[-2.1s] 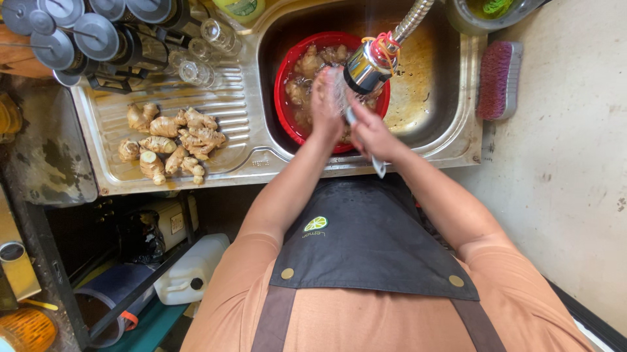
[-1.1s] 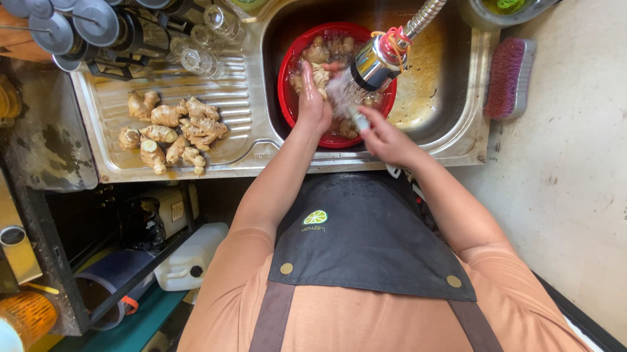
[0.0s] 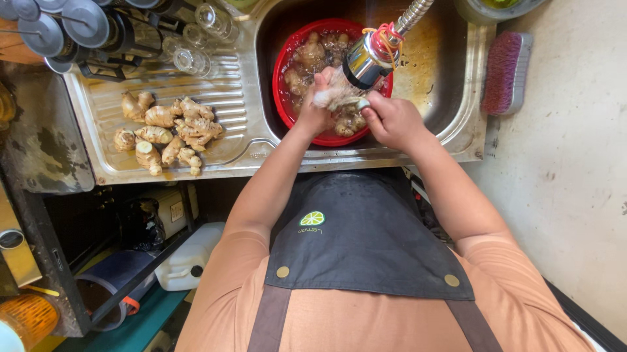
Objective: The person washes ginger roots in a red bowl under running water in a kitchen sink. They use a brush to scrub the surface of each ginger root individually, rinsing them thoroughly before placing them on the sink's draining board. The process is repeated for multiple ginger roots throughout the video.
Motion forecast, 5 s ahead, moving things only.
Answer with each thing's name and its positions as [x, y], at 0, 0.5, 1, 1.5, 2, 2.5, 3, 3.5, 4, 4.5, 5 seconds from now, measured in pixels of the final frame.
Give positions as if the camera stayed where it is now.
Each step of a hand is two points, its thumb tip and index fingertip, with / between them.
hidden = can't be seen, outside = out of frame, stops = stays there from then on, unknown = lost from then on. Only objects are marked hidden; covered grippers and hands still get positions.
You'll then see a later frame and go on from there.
grey-handled scrub brush: [362, 104] [373, 108] [387, 96] [371, 102] [351, 117] [355, 111] [355, 103] [342, 48] [330, 70] [357, 100] [352, 99]
knobby ginger root: [331, 90] [331, 97] [325, 100] [327, 97] [328, 72] [328, 70] [330, 76] [305, 77] [304, 76] [295, 74] [319, 85]
left hand: [319, 76]/[342, 81] [330, 90]/[337, 92] [319, 89]/[331, 95] [314, 80]/[328, 88] [328, 70]/[326, 56] [323, 68]/[335, 59] [338, 73]/[333, 60] [286, 62]/[307, 60] [280, 59]/[307, 54] [277, 63]/[301, 61] [300, 67]/[325, 62]
right hand: [372, 106]/[376, 108] [378, 111]/[380, 112] [386, 101]/[391, 106] [373, 111]/[377, 112] [353, 120]/[351, 136] [356, 110]/[354, 128] [355, 104]/[355, 122] [365, 83]/[365, 77] [356, 95]/[352, 89] [356, 107]/[363, 113] [358, 103]/[365, 105]

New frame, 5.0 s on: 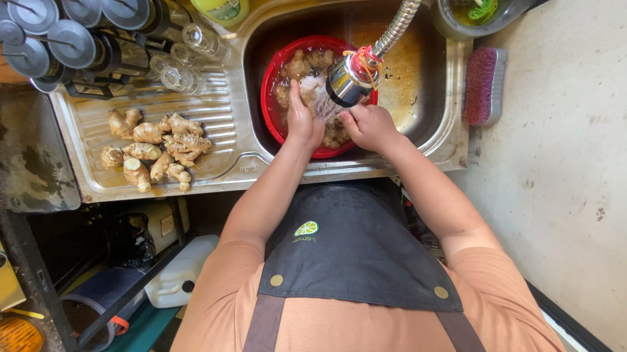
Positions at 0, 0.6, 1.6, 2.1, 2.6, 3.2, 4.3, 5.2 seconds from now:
grey-handled scrub brush: [340, 111] [443, 112] [381, 105] [348, 102] [343, 111] [343, 119] [363, 117] [356, 122]
knobby ginger root: [308, 99] [302, 109] [314, 114] [315, 118] [300, 123] [310, 110] [318, 107] [322, 118]
left hand: [288, 82]/[313, 77] [288, 97]/[306, 99] [307, 103]/[310, 93] [304, 99]/[319, 92] [298, 111]/[296, 104] [321, 106]/[318, 94] [305, 98]/[317, 86] [324, 126]/[325, 98]
right hand: [346, 115]/[353, 117] [440, 120]/[442, 124] [393, 69]/[409, 68] [367, 97]/[371, 95] [431, 242]/[415, 233] [351, 135]/[348, 121] [365, 126]/[372, 130] [364, 125]/[368, 130]

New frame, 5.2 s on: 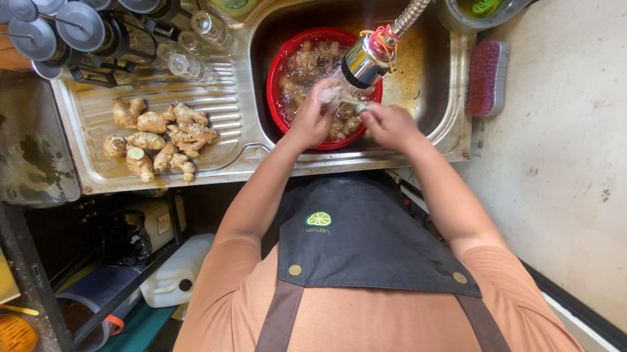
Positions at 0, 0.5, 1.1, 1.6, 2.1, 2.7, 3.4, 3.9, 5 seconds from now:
grey-handled scrub brush: [361, 109] [385, 93] [353, 105] [369, 93] [389, 95] [365, 103] [352, 107] [362, 112] [373, 82]
knobby ginger root: [327, 103] [324, 97] [325, 92] [323, 93] [323, 93] [331, 100] [330, 86] [326, 90] hidden
left hand: [329, 111]/[331, 82] [327, 108]/[329, 82] [322, 104]/[327, 76] [330, 96]/[329, 83] [309, 77]/[329, 93] [321, 82]/[336, 85] [314, 72]/[338, 72] [306, 81]/[326, 77] [244, 93]/[237, 102]
right hand: [369, 112]/[372, 117] [384, 97]/[389, 104] [362, 113]/[364, 117] [371, 103]/[379, 111] [384, 101]/[390, 111] [370, 106]/[376, 116] [360, 112]/[364, 114] [362, 116]/[371, 117] [369, 88]/[371, 79]

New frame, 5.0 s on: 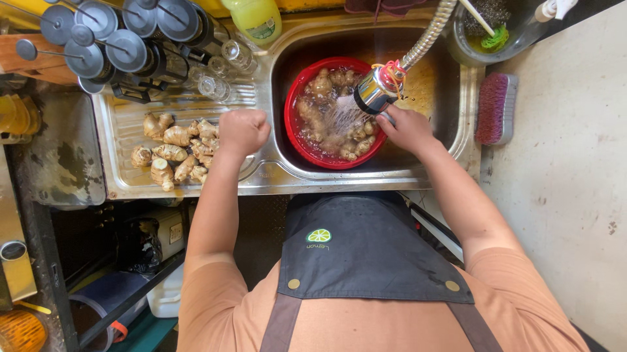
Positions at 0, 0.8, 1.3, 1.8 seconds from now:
left hand: [265, 120]/[258, 128] outside outside unknown

